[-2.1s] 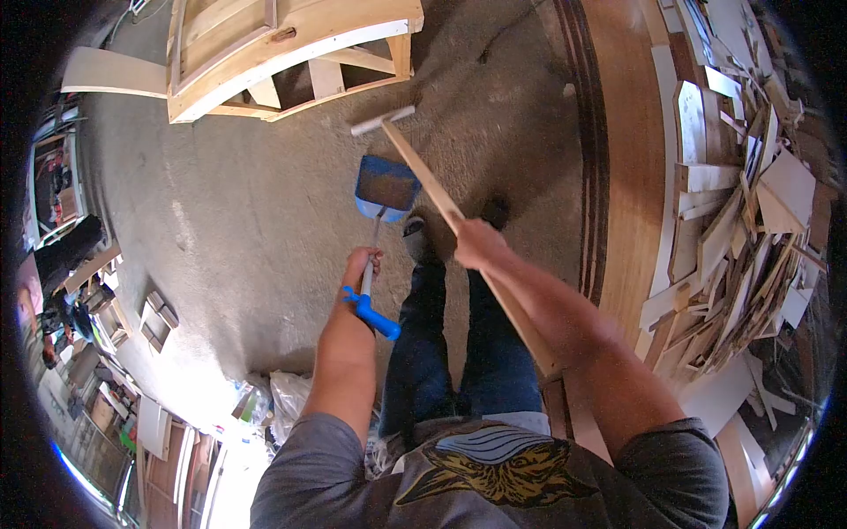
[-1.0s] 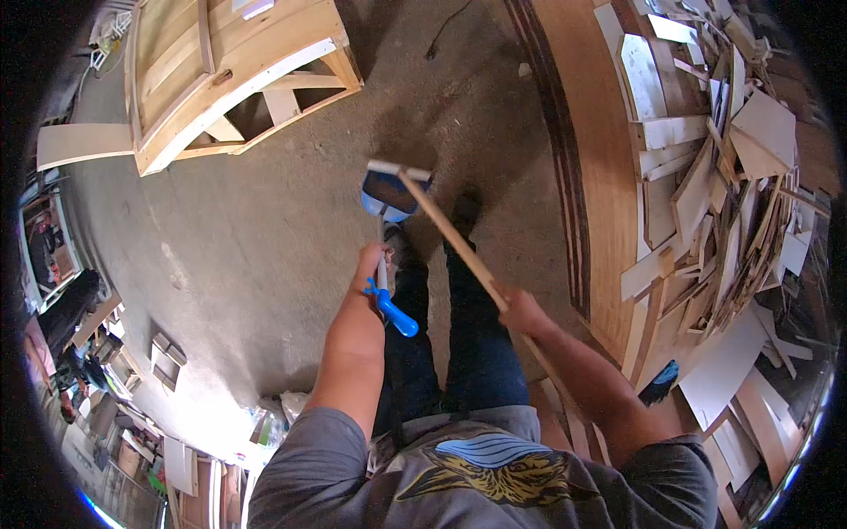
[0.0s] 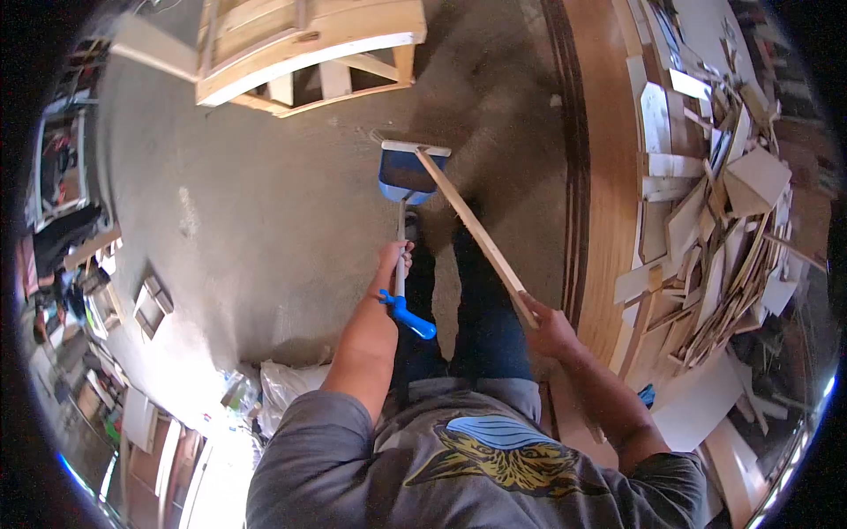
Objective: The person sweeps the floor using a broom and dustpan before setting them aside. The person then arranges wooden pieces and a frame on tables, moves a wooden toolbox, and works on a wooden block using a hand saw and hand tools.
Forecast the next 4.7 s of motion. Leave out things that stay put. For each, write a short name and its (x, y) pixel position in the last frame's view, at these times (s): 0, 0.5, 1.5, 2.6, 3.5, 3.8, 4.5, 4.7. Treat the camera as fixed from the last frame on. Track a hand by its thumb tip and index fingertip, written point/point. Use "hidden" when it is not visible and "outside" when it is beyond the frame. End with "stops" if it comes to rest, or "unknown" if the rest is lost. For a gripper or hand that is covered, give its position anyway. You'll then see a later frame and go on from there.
wooden-handled broom: (470, 221) (336, 289) (193, 439) (147, 450) (175, 484) (191, 498) (208, 507) (210, 508)
blue long-handled dustpan: (405, 189) (291, 265) (202, 443) (164, 460) (197, 495) (218, 509) (236, 518) (236, 519)
left hand: (405, 240)/(407, 245) (332, 317)/(338, 318) (225, 443)/(225, 442) (171, 456)/(171, 456) (194, 485)/(191, 485) (210, 497)/(210, 497) (221, 502)/(223, 502) (219, 502)/(221, 502)
right hand: (533, 331)/(523, 295) (496, 339)/(456, 311) (205, 430)/(198, 424) (135, 434)/(137, 436) (156, 465)/(163, 471) (172, 481)/(180, 487) (188, 493)/(196, 497) (189, 494)/(196, 498)

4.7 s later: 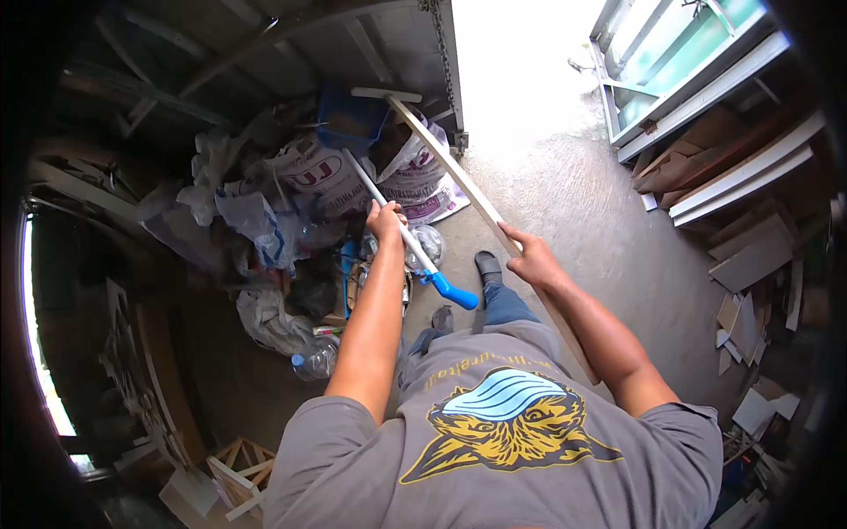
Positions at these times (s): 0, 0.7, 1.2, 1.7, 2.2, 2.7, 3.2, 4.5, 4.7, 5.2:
wooden-handled broom: (453, 168) (474, 158) (473, 139) (468, 143) (479, 129) (463, 135) (464, 140) (469, 154) (454, 170) (407, 264)
blue long-handled dustpan: (349, 130) (390, 149) (366, 126) (357, 129) (373, 123) (375, 120) (372, 124) (374, 136) (365, 155) (322, 272)
left hand: (392, 201)/(387, 198) (417, 218)/(415, 219) (389, 183)/(386, 186) (393, 187)/(387, 185) (408, 188)/(393, 179) (408, 184)/(393, 172) (409, 187)/(393, 176) (412, 193)/(396, 184) (401, 208)/(389, 201) (372, 317)/(366, 310)
right hand: (516, 261)/(502, 224) (549, 239)/(530, 204) (544, 217)/(523, 182) (533, 216)/(514, 185) (554, 218)/(536, 183) (545, 221)/(523, 188) (545, 227)/(522, 194) (553, 243)/(532, 209) (564, 267)/(539, 235) (540, 350)/(513, 320)

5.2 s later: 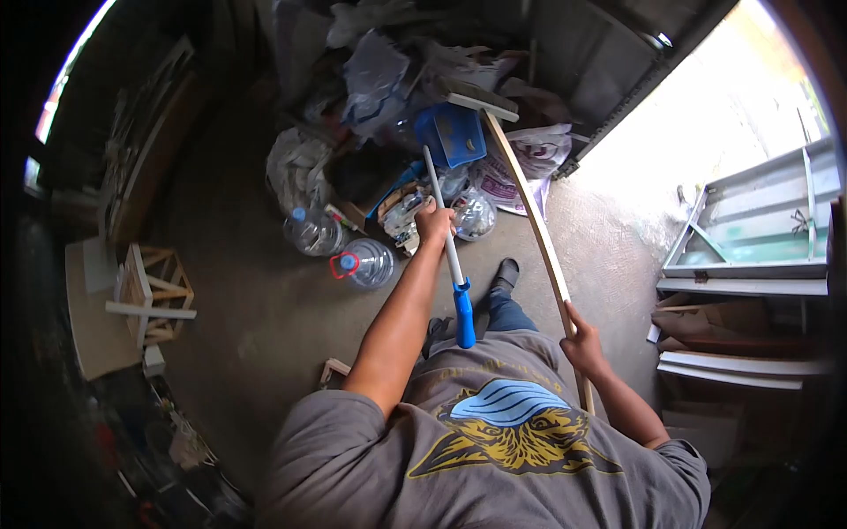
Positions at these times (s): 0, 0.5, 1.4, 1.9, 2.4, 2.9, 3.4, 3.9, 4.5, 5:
wooden-handled broom: (525, 193) (406, 224) (266, 221) (232, 209) (224, 157) (222, 104) (223, 60) (246, 42) (256, 40) (276, 45)
blue long-handled dustpan: (446, 142) (342, 184) (240, 215) (214, 216) (209, 188) (206, 147) (222, 114) (234, 97) (264, 71) (264, 78)
left hand: (451, 210)/(448, 203) (332, 258)/(330, 262) (212, 256)/(214, 257) (177, 249)/(178, 251) (170, 209)/(171, 212) (167, 161)/(168, 162) (180, 119)/(180, 121) (199, 81)/(200, 83) (232, 50)/(230, 51) (248, 42)/(248, 47)
right hand: (570, 342)/(569, 301) (469, 356)/(455, 319) (279, 263)/(273, 237) (217, 243)/(217, 224) (199, 172)/(202, 159) (192, 106)/(193, 97) (189, 60)/(191, 54) (216, 33)/(218, 30) (229, 32)/(232, 30) (249, 34)/(252, 34)

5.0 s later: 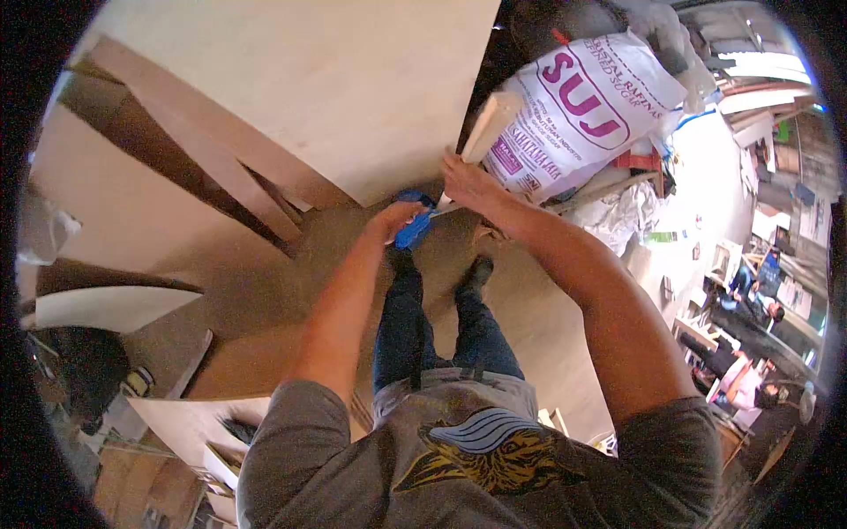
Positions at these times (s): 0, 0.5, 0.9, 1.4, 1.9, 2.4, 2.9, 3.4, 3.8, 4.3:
wooden-handled broom: (474, 149) (462, 138) (452, 136) (433, 126) stops
blue long-handled dustpan: (413, 222) (419, 220) (417, 213) (417, 222) (417, 226) (424, 245) stops
left hand: (420, 209)/(426, 216) (442, 171)/(440, 182) (429, 201)/(431, 183) (423, 208)/(418, 188) (425, 231)/(416, 218) (460, 276)/(452, 262) (589, 389)/(587, 376) (594, 460)/(594, 455) (582, 481)/(582, 476) (589, 488)/(588, 485)
right hand: (459, 186)/(460, 178) (445, 172)/(439, 164) (462, 165)/(463, 162) (454, 144)/(453, 133) (458, 183)/(449, 169) (477, 265)/(467, 246) (583, 392)/(596, 383) (587, 459)/(594, 457) (577, 478)/(584, 477) (587, 487)/(589, 489)

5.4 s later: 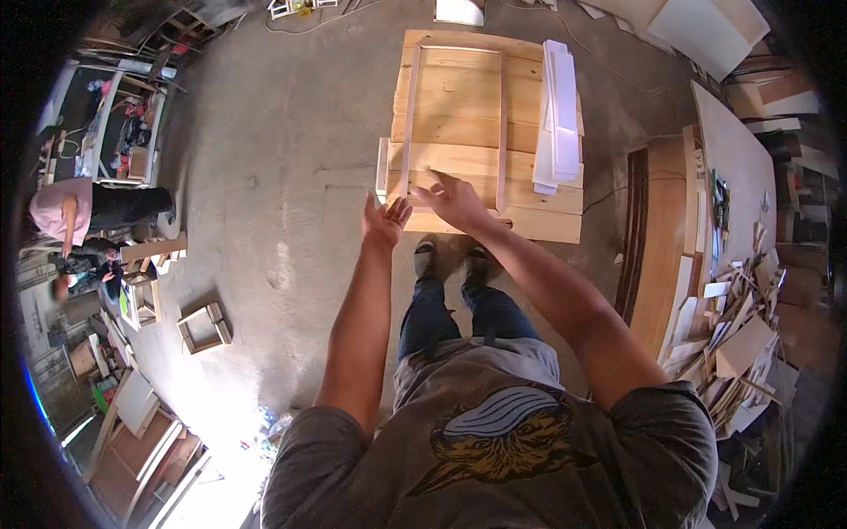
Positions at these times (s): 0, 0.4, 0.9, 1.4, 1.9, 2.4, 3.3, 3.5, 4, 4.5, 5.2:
long white board: (383, 168) (393, 182) (433, 185) (489, 176) (624, 182) (701, 225) (732, 263) (744, 275) (742, 360) (743, 370) (725, 397)
left hand: (368, 193)/(386, 204) (373, 192)/(384, 190) (377, 189)/(393, 184) (511, 192)/(509, 185) (685, 243)/(676, 237) (739, 259)/(731, 257) (751, 301)/(749, 289) (756, 315)/(757, 306) (758, 369)/(758, 365) (751, 353)/(749, 348) (735, 180)/(729, 178)
right hand: (416, 194)/(432, 170) (378, 175)/(387, 168) (464, 184)/(463, 169) (638, 298)/(660, 267) (672, 351)/(681, 347) (700, 337)/(692, 341) (743, 310)/(732, 312) (749, 327)/(740, 331) (750, 378)/(743, 378) (753, 374)/(751, 384) (730, 245)/(729, 256)

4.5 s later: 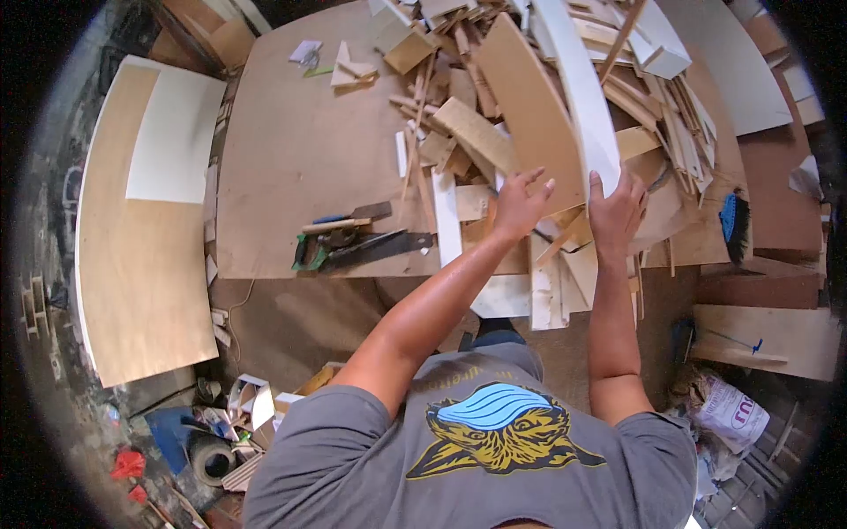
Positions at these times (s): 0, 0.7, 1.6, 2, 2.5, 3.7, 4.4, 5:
long white board: (582, 86) (622, 61) (622, 61) (622, 61) hidden hidden hidden hidden
plastic packet with white paper label: (306, 53) (306, 53) (306, 53) (306, 53) (306, 53) (306, 53) (306, 51) (306, 78)
left hand: (551, 186)/(539, 172) (281, 271)/(286, 269) (238, 210)/(242, 207) (225, 194)/(233, 191) (193, 175)/(201, 174) (248, 45)/(253, 49) (301, 32)/(311, 32) (335, 66)/(353, 59)
right hand: (598, 175)/(621, 165) (368, 254)/(386, 238) (259, 204)/(268, 184) (232, 196)/(243, 179) (192, 175)/(202, 161) (259, 56)/(273, 56) (294, 51)/(306, 51) (290, 71)/(291, 79)

